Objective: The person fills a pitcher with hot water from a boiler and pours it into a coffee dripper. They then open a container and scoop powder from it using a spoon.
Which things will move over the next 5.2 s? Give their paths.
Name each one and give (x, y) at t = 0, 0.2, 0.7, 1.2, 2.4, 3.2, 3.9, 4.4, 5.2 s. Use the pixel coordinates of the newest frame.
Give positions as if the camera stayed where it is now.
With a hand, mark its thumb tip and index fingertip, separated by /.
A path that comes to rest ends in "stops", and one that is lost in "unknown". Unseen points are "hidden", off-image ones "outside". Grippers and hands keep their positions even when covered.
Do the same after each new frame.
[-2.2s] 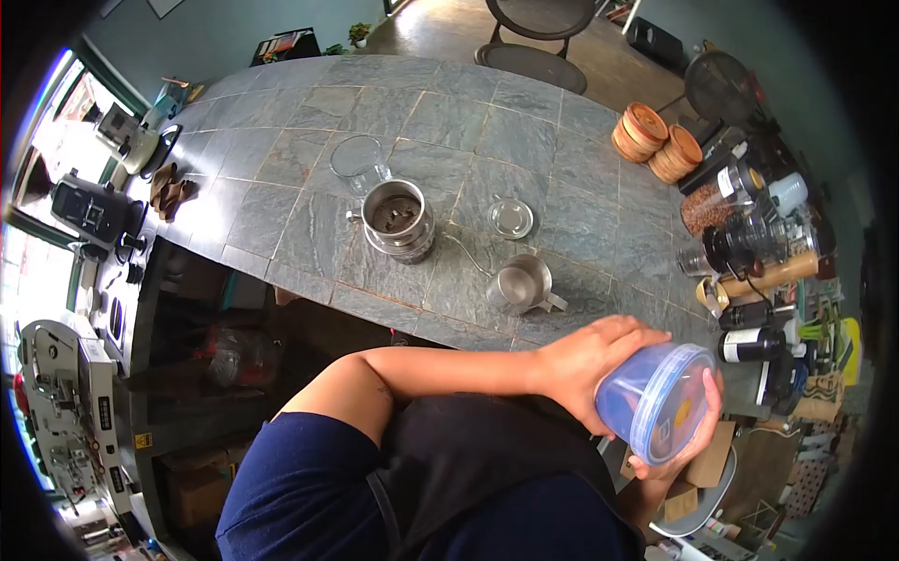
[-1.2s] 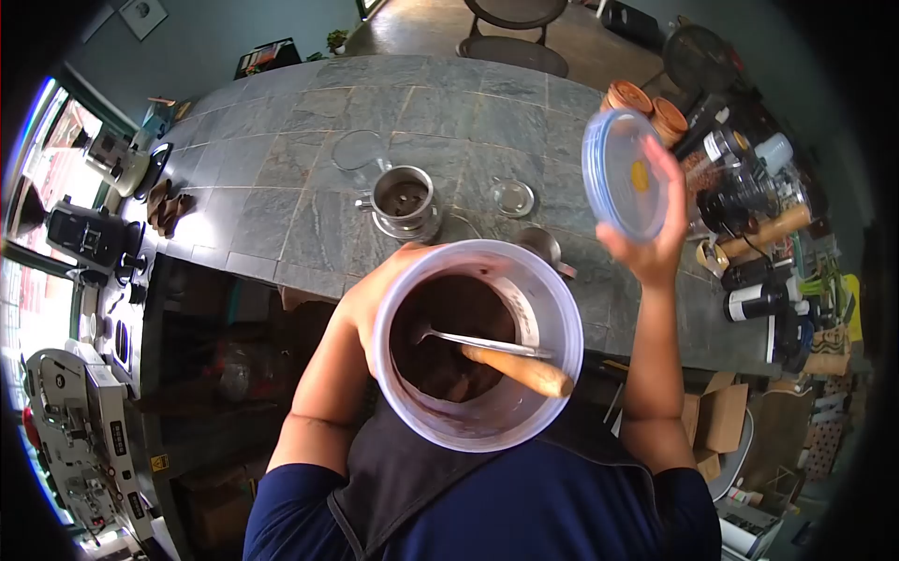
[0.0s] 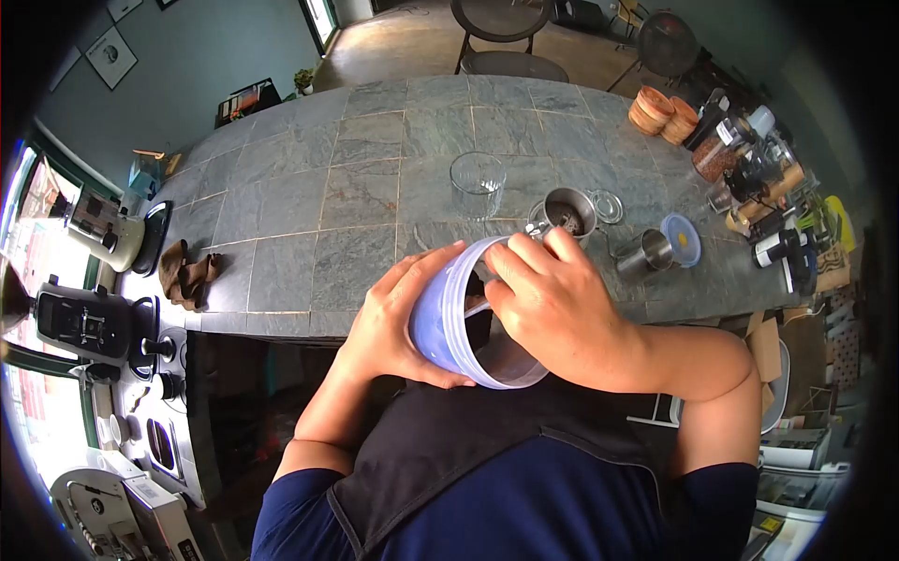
translucent blue plastic container: (464, 316) (455, 309) (442, 303) (437, 304) (448, 288) (451, 273) (454, 266) (461, 266) (485, 252)
metal spoon: (476, 309) (440, 306) (443, 294) (438, 295) (443, 287) (456, 283) (463, 273) (473, 284) (569, 212)
left hand: (470, 372)/(457, 246) (448, 371)/(429, 248) (442, 333)/(404, 242) (446, 323)/(405, 240) (456, 318)/(414, 230) (455, 312)/(417, 218) (459, 303)/(420, 217) (463, 304)/(426, 214) (475, 311)/(446, 210)
right hand: (506, 305)/(512, 297) (508, 317)/(511, 304) (481, 319)/(491, 317) (476, 312)/(480, 309) (482, 296)/(486, 294) (496, 271)/(484, 256) (497, 263)/(503, 263) (513, 271)/(519, 269) (613, 203)/(607, 214)

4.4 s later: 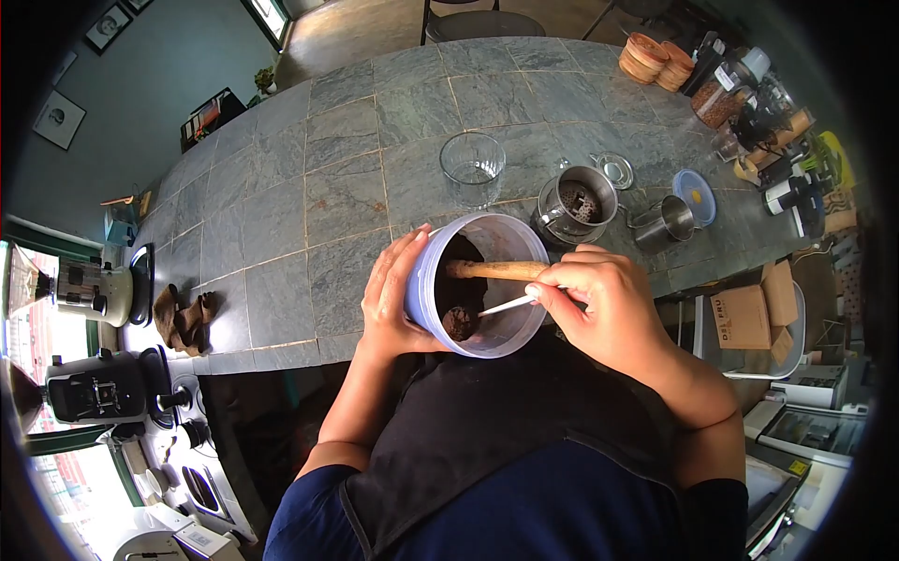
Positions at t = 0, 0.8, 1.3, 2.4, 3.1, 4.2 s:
translucent blue plastic container: (475, 285) (495, 264) (474, 260) (474, 270) (427, 287) (712, 277)
round blue lid with yellow sticker: (694, 198) (694, 198) (694, 198) (694, 198) (694, 198) (818, 276)
metal spoon: (493, 310) (593, 208) (620, 191) (631, 202) (481, 305) (765, 293)
left hand: (482, 323)/(424, 233) (498, 331)/(446, 221) (488, 324)/(430, 214) (483, 340)/(429, 223) (477, 369)/(418, 230) (749, 328)/(749, 233)
right hand: (537, 289)/(544, 284) (645, 194)/(638, 205) (656, 189)/(658, 192) (677, 226)/(683, 217) (719, 165)/(744, 182) (808, 324)/(821, 231)

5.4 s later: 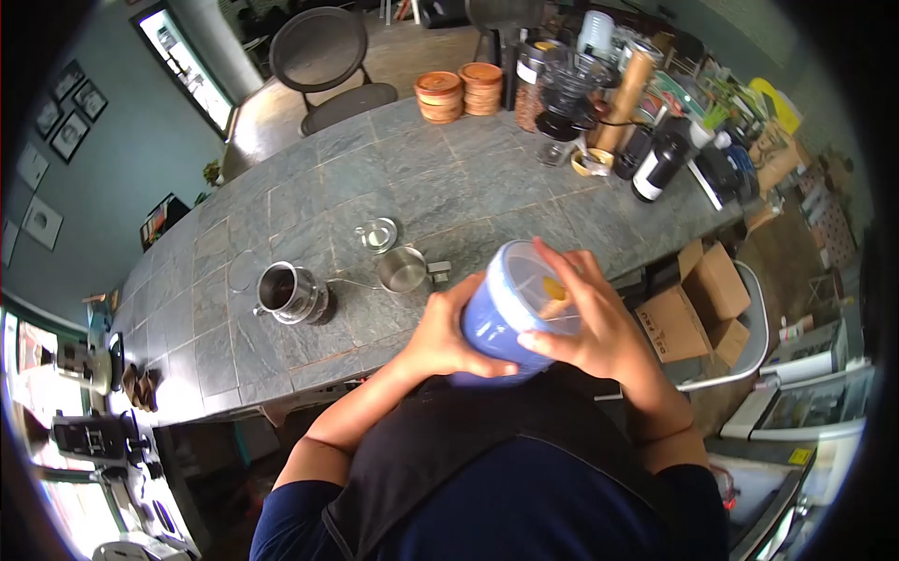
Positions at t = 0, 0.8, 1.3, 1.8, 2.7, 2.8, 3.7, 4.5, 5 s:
translucent blue plastic container: (508, 320) (578, 200) (577, 193) stops
round blue lid with yellow sticker: (539, 289) (591, 171) stops
steel gooseneck pitcher: (403, 275) (403, 275) (403, 275) (404, 284) (340, 292) (321, 291) (337, 306) (318, 314) (331, 298)
left hand: (508, 371)/(504, 274) (406, 357)/(401, 345) (267, 372)/(254, 364) (256, 344)/(247, 334) (244, 327)/(237, 316) stops
right hand: (522, 345)/(546, 242) (577, 186)/(614, 139) (454, 263)/(450, 264) (450, 277)/(445, 287) (415, 265)/(407, 285) (394, 260)/(387, 279) (399, 277)/(404, 284) (381, 287)/(384, 295) (399, 268)/(395, 283)

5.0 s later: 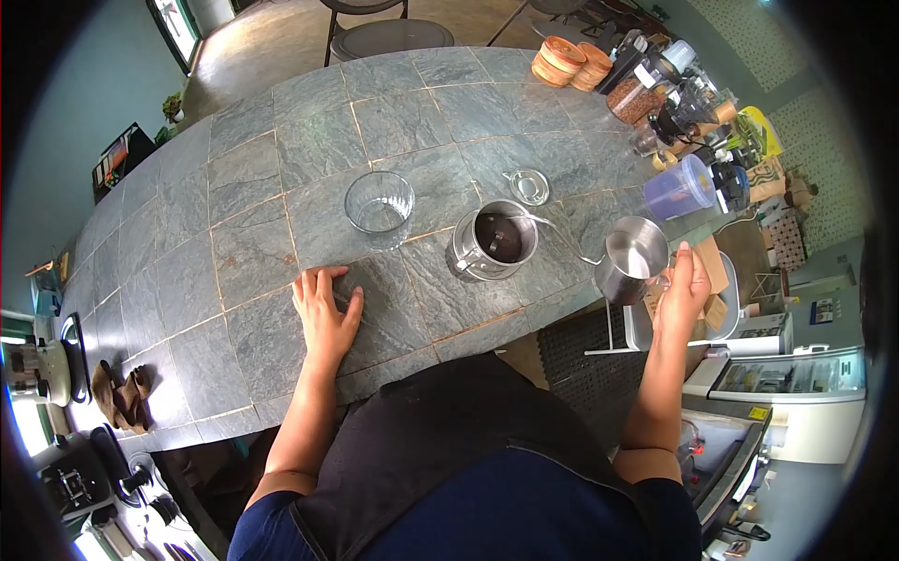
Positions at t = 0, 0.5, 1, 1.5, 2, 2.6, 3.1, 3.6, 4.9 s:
steel gooseneck pitcher: (632, 259) (642, 285) (625, 272) (645, 269) (642, 296) (632, 265) (647, 270) (644, 289) (647, 290)
right hand: (682, 243)/(667, 252) (695, 267)/(679, 284) (679, 250)/(664, 254) (695, 252)/(677, 261) (697, 279)/(681, 286) (686, 245)/(670, 259) (700, 254)/(682, 267) (697, 271)/(679, 283) (700, 273)/(684, 286)

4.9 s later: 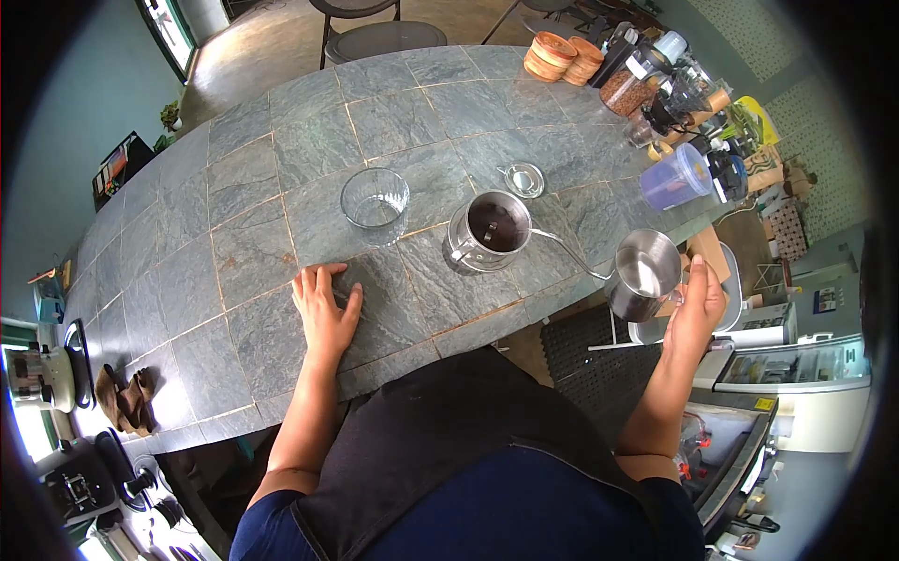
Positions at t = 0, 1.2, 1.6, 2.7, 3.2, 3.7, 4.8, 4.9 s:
steel gooseneck pitcher: (643, 275) (629, 256) (631, 267) (646, 274) (648, 272) (656, 278) (637, 257) (638, 258)
right hand: (696, 257)/(681, 270) (682, 237)/(666, 243) (686, 245)/(671, 256) (701, 258)/(686, 264) (704, 254)/(687, 266) (711, 260)/(693, 265) (693, 236)/(676, 251) (693, 239)/(677, 250)

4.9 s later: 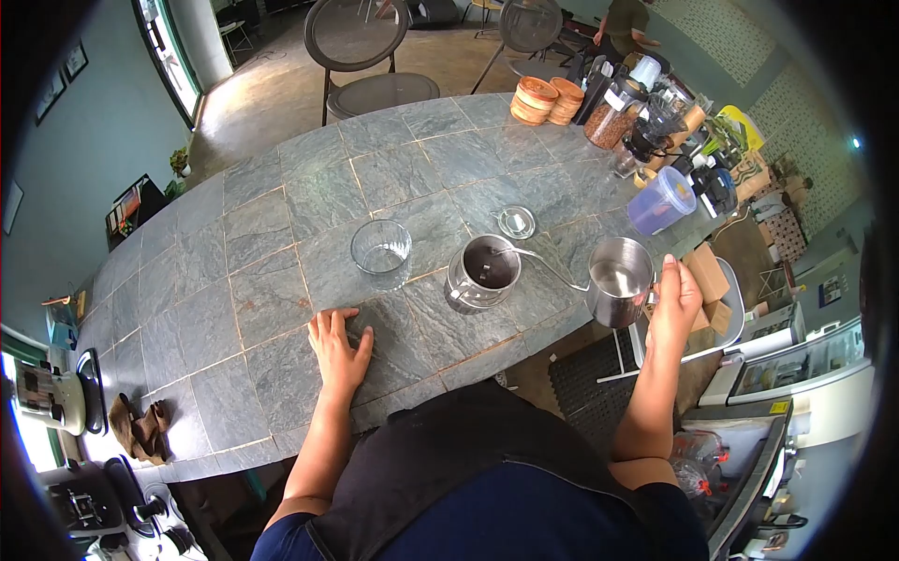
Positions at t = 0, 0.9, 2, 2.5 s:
steel gooseneck pitcher: (618, 280) (621, 277) (605, 256) (603, 245)
right hand: (668, 255)/(654, 268) (670, 252)/(658, 269) (636, 219)/(638, 246) (635, 211)/(640, 238)

